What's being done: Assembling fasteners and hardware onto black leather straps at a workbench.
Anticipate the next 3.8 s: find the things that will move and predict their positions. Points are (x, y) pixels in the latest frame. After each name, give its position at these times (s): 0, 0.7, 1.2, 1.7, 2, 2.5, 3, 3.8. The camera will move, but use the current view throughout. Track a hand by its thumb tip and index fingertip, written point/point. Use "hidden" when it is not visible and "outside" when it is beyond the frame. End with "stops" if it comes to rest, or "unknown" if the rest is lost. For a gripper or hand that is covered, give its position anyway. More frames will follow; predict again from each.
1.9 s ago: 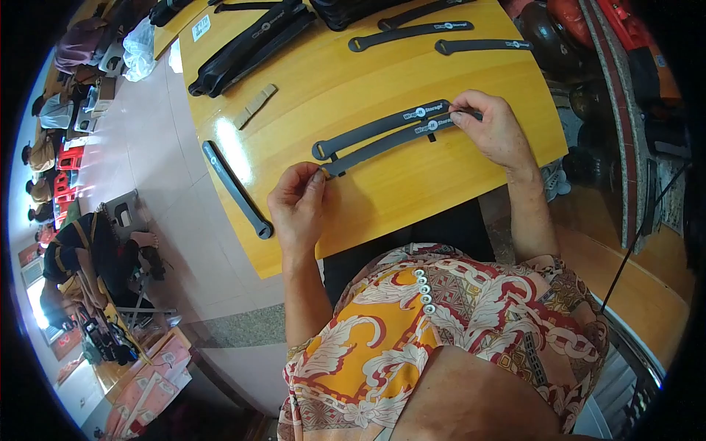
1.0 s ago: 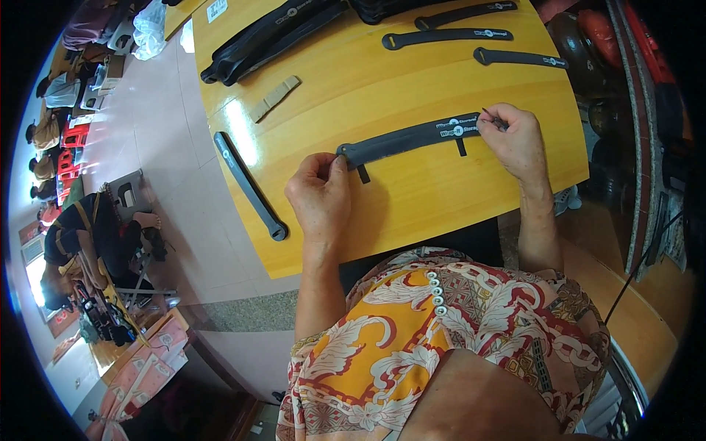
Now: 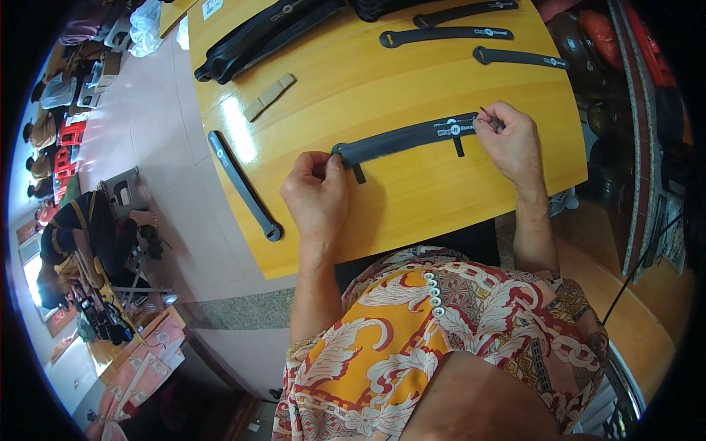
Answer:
black strap with white logo: (521, 57) (521, 57) (528, 87) (438, 205) (432, 188) (425, 178) (410, 150) (411, 148)
small metal pick tool: (491, 117) (516, 76) (508, 106) (498, 137) (491, 156) (498, 140) (490, 117) (486, 120)
left hand: (332, 156)/(329, 161) (311, 154)/(314, 159) (348, 195)/(344, 184) (391, 210)/(392, 199) (365, 195)/(360, 185) (348, 189)/(352, 175) (335, 162)/(333, 161) (333, 164)/(332, 163)
right hand: (478, 121)/(482, 121) (510, 79)/(510, 67) (530, 88)/(530, 80) (472, 192)/(467, 183) (486, 159)/(490, 155) (491, 147)/(489, 141) (481, 123)/(480, 121) (479, 125)/(482, 125)

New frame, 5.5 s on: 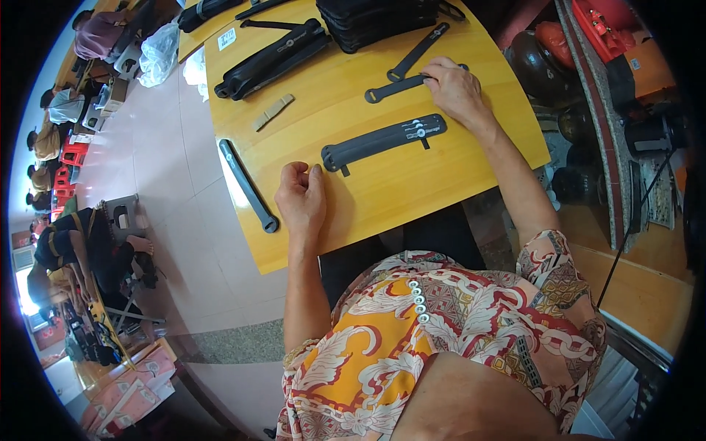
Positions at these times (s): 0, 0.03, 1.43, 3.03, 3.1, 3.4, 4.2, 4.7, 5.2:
black strap with white logo: (415, 82) (415, 82) (402, 92) (389, 172) (388, 169) (389, 152) stops
black strap with white logo: (419, 50) (419, 50) (431, 50) (416, 85) stops
small metal pick tool: hidden hidden hidden (458, 152) (459, 148) (460, 130) (452, 129) (450, 130) (456, 118)
left hand: (315, 168)/(307, 170) (315, 168)/(307, 170) (395, 115)/(383, 94) (331, 192)/(330, 185) (327, 189)/(327, 184) (327, 173)/(327, 173) (325, 174)/(322, 176) (326, 172)/(323, 176) (323, 177)/(317, 183)
right hand: (430, 78)/(426, 74) (429, 79)/(426, 74) (409, 76)/(406, 66) (452, 161)/(449, 155) (452, 156)/(450, 151) (450, 136)/(449, 135) (444, 132)/(447, 135) (443, 132)/(449, 136) (447, 120)/(454, 116)

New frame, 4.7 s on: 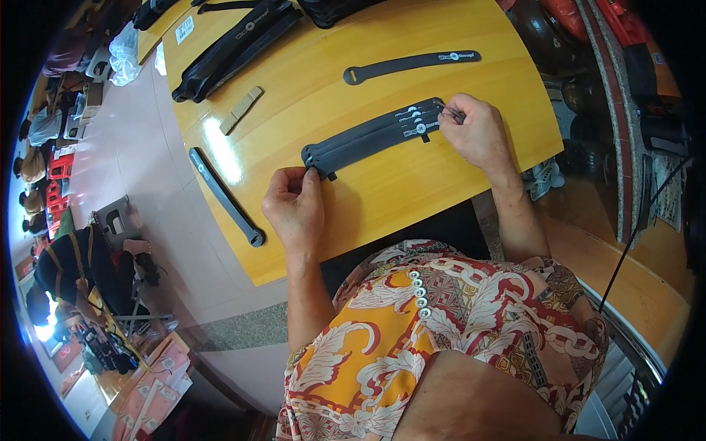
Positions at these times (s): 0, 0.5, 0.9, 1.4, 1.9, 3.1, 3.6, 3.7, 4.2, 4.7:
black strap with white logo: (411, 63) (411, 63) (417, 59) (427, 75) (399, 182) (391, 176) (380, 156) (381, 150) stops
small metal pick tool: (452, 112) (459, 99) (463, 86) (468, 70) (449, 164) (473, 150) (464, 124) stops
left hand: (310, 170)/(307, 174) (307, 177)/(301, 183) (302, 189)/(298, 183) (313, 193)/(312, 182) (346, 187)/(352, 173) (322, 207)/(323, 202) (317, 185)/(317, 183) (315, 180)/(313, 179) (310, 174)/(307, 174) (309, 176)/(306, 177)
right hand: (444, 116)/(451, 119) (448, 101)/(456, 96) (448, 61)/(444, 51) (470, 78)/(468, 72) (456, 166)/(450, 158) (455, 156)/(456, 149) (452, 126)/(454, 121) (449, 123)/(455, 120) (446, 119)/(454, 122) (444, 120)/(454, 124)

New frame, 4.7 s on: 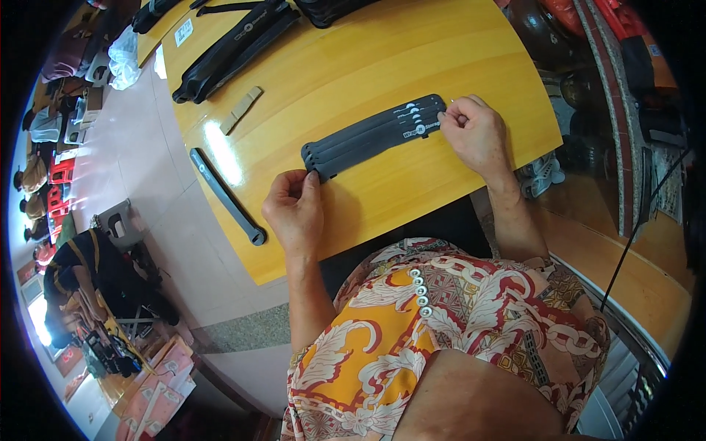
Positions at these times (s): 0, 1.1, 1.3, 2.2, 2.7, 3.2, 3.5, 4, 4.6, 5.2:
stack of black straps: (226, 197) (226, 197) (226, 197) (229, 186) (259, 203) (251, 209) (259, 205) stops
small metal pick tool: (460, 117) (455, 76) (451, 74) (435, 64) (353, 118) (276, 184) (298, 241) (308, 242) (307, 241) (303, 245)
flat beige strip: (242, 110) (242, 110) (242, 110) (242, 110) (238, 113) (235, 94) stops
left hand: (310, 175)/(307, 175) (322, 171)/(304, 159) (360, 168)/(336, 140) (245, 203)/(237, 215) (258, 222)/(264, 209) (256, 225)/(265, 209) (267, 220)/(269, 207) (266, 219)/(271, 206) (269, 219)/(276, 206) (274, 216)/(279, 207)
right hand: (443, 117)/(453, 121) (431, 96)/(442, 89) (359, 105)/(366, 102) (433, 66)/(421, 43) (262, 112)/(252, 107) (279, 187)/(270, 183) (306, 241)/(305, 236) (314, 242)/(312, 235) (319, 243)/(316, 237) (312, 244)/(314, 241)

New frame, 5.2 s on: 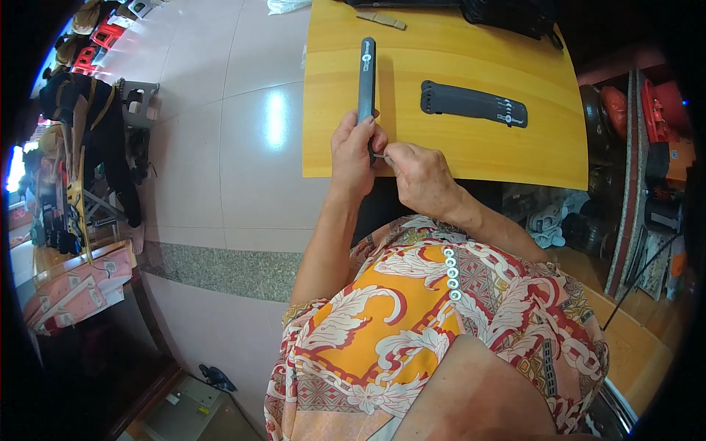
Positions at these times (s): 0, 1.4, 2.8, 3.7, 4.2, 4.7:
stack of black straps: (366, 100) (373, 101) (369, 112) (376, 113) (381, 113) (385, 113)
left hand: (369, 119)/(376, 115) (364, 114)/(383, 117) (368, 114)/(381, 125) (370, 112)/(386, 124) (374, 112)/(390, 127) (380, 116)/(393, 132)
right hand: (393, 159)/(394, 159) (388, 155)/(385, 159) (387, 184)/(391, 181) (394, 178)/(396, 175) (396, 177)/(396, 175) (386, 176)/(389, 175)

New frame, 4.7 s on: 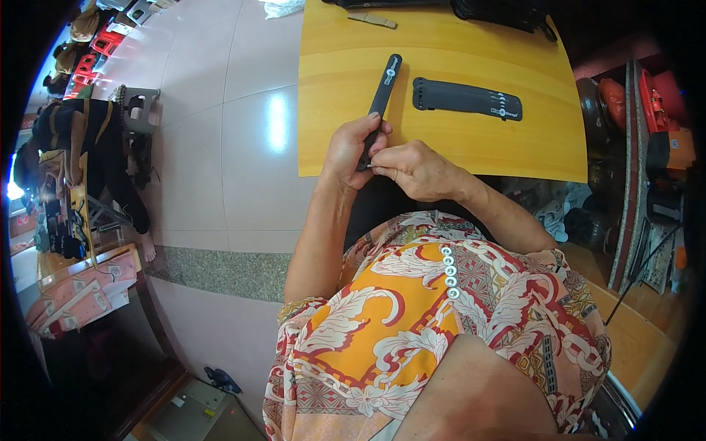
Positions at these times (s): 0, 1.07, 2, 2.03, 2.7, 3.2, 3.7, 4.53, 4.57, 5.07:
stack of black straps: (377, 110) (367, 109) (353, 106) (353, 105) (336, 130) (342, 104) (377, 96) (329, 96) (326, 95) (311, 101)
black strap with white logo: hidden hidden hidden hidden (347, 83) (335, 155) (376, 116) (546, 63) (535, 59) (489, 39)
left hand: (374, 114)/(387, 129) (348, 108)/(380, 111) (351, 156)/(336, 127) (348, 156)/(333, 127) (332, 150)/(307, 125) (350, 154)/(346, 133) (360, 132)/(383, 133) (334, 127)/(343, 121) (335, 125)/(342, 119) (320, 124)/(323, 119)
right hand: (381, 172)/(384, 172) (383, 162)/(374, 150) (346, 146)/(346, 152) (345, 146)/(344, 152) (345, 100)/(349, 94) (350, 162)/(354, 160) (378, 123)/(383, 119) (545, 54)/(545, 61) (527, 54)/(527, 60) (466, 37)/(470, 42)

